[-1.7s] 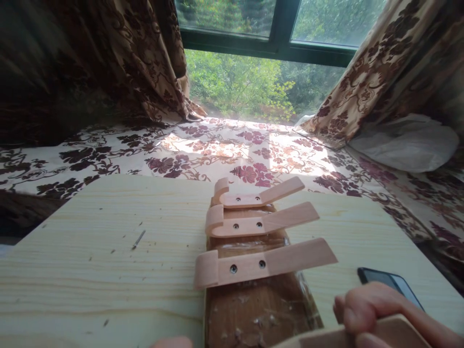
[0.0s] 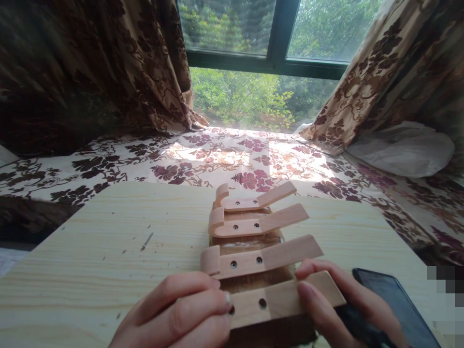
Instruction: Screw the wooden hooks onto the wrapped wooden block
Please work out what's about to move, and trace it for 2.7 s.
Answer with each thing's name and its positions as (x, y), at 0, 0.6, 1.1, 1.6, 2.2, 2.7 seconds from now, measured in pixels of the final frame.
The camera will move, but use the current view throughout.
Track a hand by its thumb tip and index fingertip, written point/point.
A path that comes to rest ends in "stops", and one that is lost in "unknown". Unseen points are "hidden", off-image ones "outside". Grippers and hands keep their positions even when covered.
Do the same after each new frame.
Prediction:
wooden hook: hidden (283, 295) (281, 288) (277, 287) (287, 282) (277, 294)
black-handled screwdriver: hidden (328, 302) (322, 296) (324, 298) (354, 286) (336, 286)

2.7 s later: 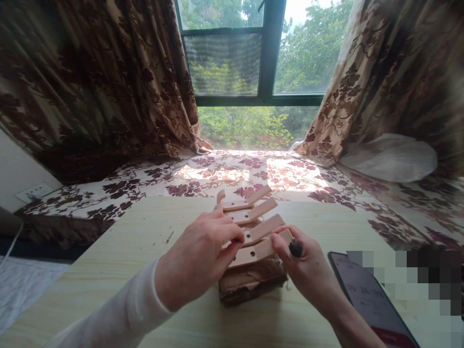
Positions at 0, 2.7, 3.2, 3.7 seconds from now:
wooden hook: (257, 252) hidden hidden (254, 264)
black-handled screwdriver: (296, 248) hidden hidden (310, 284)

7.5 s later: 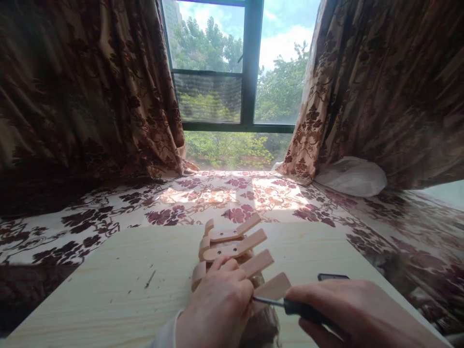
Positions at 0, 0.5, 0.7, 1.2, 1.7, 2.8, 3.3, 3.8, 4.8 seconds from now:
wooden hook: (267, 291) (264, 293) (265, 293) (265, 295) (258, 301) (254, 304) (258, 302) stops
black-handled screwdriver: hidden (283, 303) (283, 305) (276, 307) (261, 293) (250, 297) (254, 289) (253, 289) (254, 283)
left hand: (259, 298)/(257, 304) (257, 297)/(259, 299) (256, 295)/(256, 304) (254, 295)/(254, 304) (252, 303)/(251, 305) (258, 294)/(259, 296) (248, 307)/(254, 298) (250, 308)/(252, 300) (257, 293)/(257, 294)

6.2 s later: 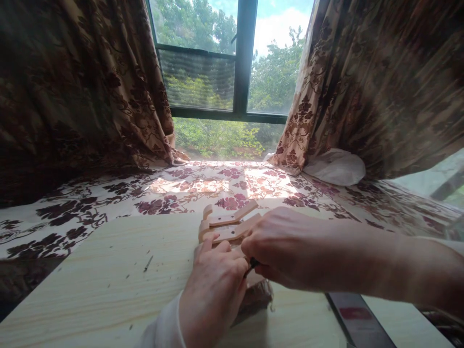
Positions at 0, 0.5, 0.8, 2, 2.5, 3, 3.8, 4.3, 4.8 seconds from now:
wooden hook: (254, 278) (251, 280) (254, 280) (253, 279) hidden hidden (241, 264) (237, 248) (238, 250)
black-handled screwdriver: (253, 263) (249, 269) (252, 269) (252, 265) (249, 264) (247, 263) (244, 242) (240, 224) (239, 226)
left hand: (252, 272)/(253, 277) (255, 269)/(256, 262) (254, 270)/(257, 267) (254, 268)/(259, 269) (245, 266)/(240, 274) (244, 264)/(242, 267) (242, 279)/(241, 257) (238, 247)/(238, 247) (236, 249)/(241, 248)
right hand: (261, 262)/(270, 271) (254, 261)/(264, 280) (259, 259)/(272, 282) (258, 255)/(263, 276) (248, 264)/(255, 273) (252, 265)/(248, 274) (253, 246)/(248, 248) (245, 227)/(241, 233) (239, 233)/(242, 231)

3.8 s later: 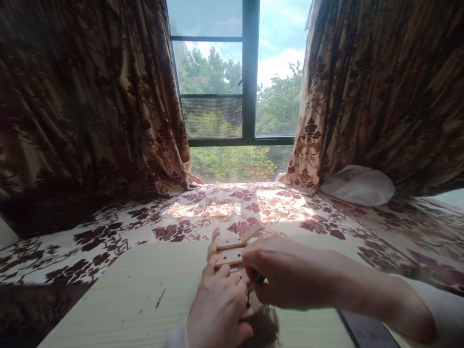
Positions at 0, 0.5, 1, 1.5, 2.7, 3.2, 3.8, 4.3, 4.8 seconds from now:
wooden hook: (254, 304) (250, 285) (251, 287) (252, 289) (253, 284) (254, 279) (253, 283) stops
black-handled screwdriver: (255, 278) (251, 258) (249, 260) (251, 255) (251, 250) (252, 247) (246, 246) stops
left hand: (257, 324)/(255, 296) (250, 283)/(250, 283) (249, 286)/(254, 284) (249, 284)/(253, 281) (244, 284)/(243, 290) (249, 283)/(249, 281) (245, 282)/(241, 283) (248, 287)/(244, 287) (247, 284)/(243, 288)
right hand: (265, 284)/(259, 286) (256, 262)/(252, 268) (250, 268)/(253, 266) (247, 261)/(256, 267) (248, 255)/(257, 263) (251, 254)/(261, 259) (246, 251)/(248, 254) (243, 254)/(248, 258) (242, 252)/(249, 253)

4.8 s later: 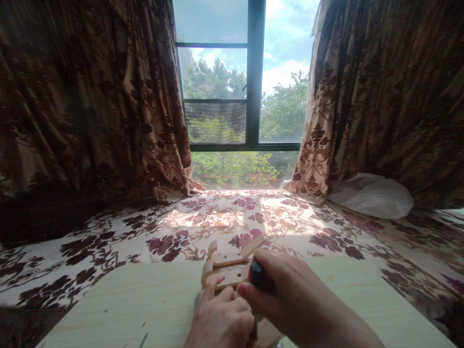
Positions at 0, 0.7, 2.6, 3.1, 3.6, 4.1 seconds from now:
black-handled screwdriver: (257, 281) (264, 287) hidden hidden hidden (273, 323)
left hand: (257, 331)/(252, 337) (258, 328)/(261, 334) (267, 319)/(268, 308) (266, 319)/(268, 318) (265, 324)/(272, 308) (261, 329)/(268, 338)
right hand: (252, 290)/(261, 292) (260, 301)/(262, 304) unknown

